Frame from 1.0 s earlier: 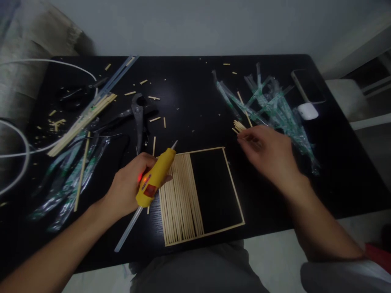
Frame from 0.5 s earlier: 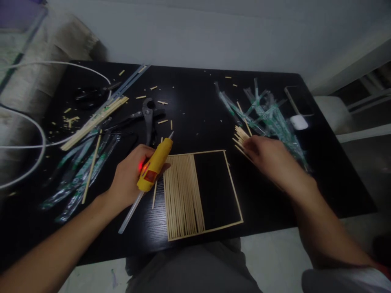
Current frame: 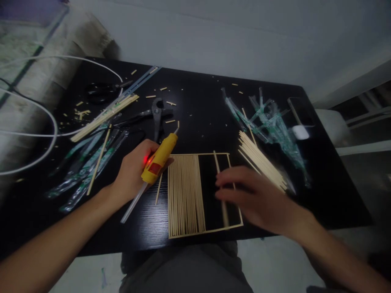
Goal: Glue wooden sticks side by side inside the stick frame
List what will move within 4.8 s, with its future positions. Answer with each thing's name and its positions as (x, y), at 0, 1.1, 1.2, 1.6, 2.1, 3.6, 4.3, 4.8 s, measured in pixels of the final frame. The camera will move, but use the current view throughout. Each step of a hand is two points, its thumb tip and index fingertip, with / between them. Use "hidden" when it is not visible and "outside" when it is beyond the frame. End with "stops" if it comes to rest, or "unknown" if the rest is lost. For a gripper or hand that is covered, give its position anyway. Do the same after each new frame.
yellow hot glue gun: (159, 159) (163, 162) (164, 163) (169, 163) (174, 160) (173, 157) (181, 152) (180, 150)
thin wooden stick: (221, 189) (203, 193) stops
left hand: (170, 159)/(160, 157) (172, 163)/(171, 156) (172, 164)/(172, 156) (175, 168)/(171, 161) (181, 165)/(172, 166) (181, 162)/(171, 165) (190, 156)/(176, 161) (188, 156)/(177, 160)
right hand: (226, 195)/(216, 198) (205, 189)/(197, 181) (204, 188)/(198, 181) (203, 192)/(198, 181) (203, 190)/(197, 181) stops

